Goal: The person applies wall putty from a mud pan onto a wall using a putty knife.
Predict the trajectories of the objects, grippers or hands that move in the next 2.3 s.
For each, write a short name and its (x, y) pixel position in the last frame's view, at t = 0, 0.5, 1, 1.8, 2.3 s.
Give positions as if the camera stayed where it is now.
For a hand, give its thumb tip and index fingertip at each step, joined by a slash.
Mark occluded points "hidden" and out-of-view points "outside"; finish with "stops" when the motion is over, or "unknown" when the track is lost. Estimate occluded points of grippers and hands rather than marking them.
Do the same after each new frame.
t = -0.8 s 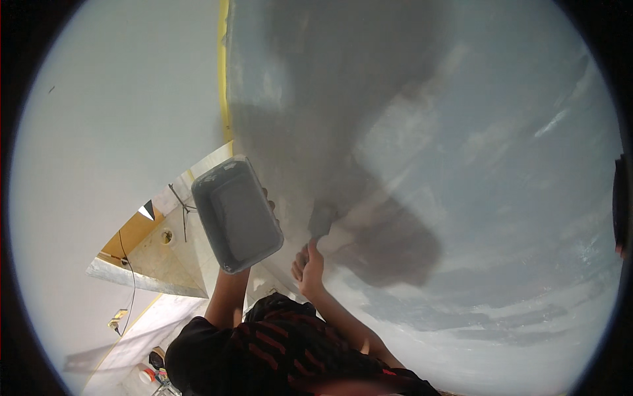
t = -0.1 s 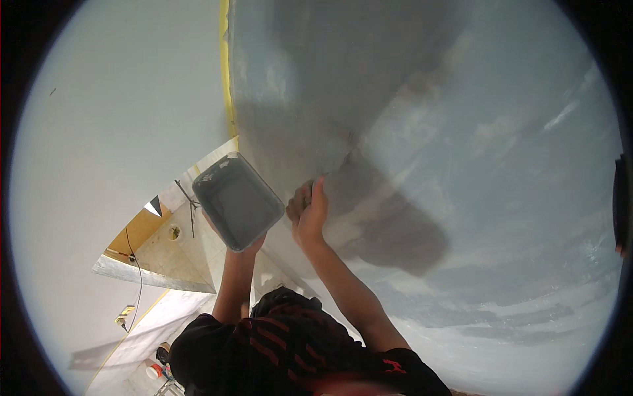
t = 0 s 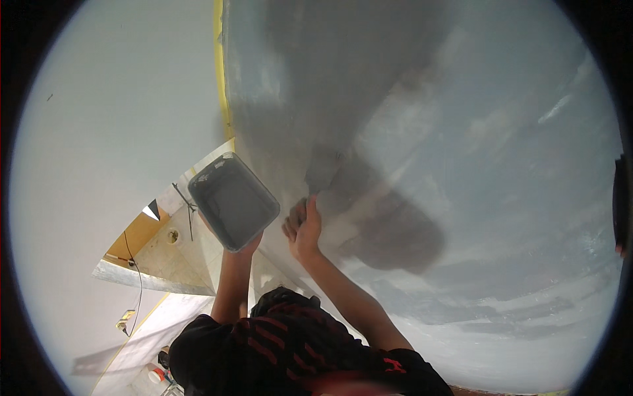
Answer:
gray rectangular mud pan: (233, 202) (233, 198) (244, 200) (293, 246) (290, 265)
putty knife with dark handle: (318, 181) (349, 149) (326, 224) (307, 247) (306, 268)
left hand: (210, 207)/(235, 190) (220, 200)/(236, 181) (237, 200)/(257, 185) (273, 225)/(297, 225) (262, 245)/(290, 243)
right hand: (319, 194)/(302, 216) (347, 169)/(324, 194) (329, 242)/(316, 258) (324, 256)/(330, 252) (323, 273)/(317, 262)

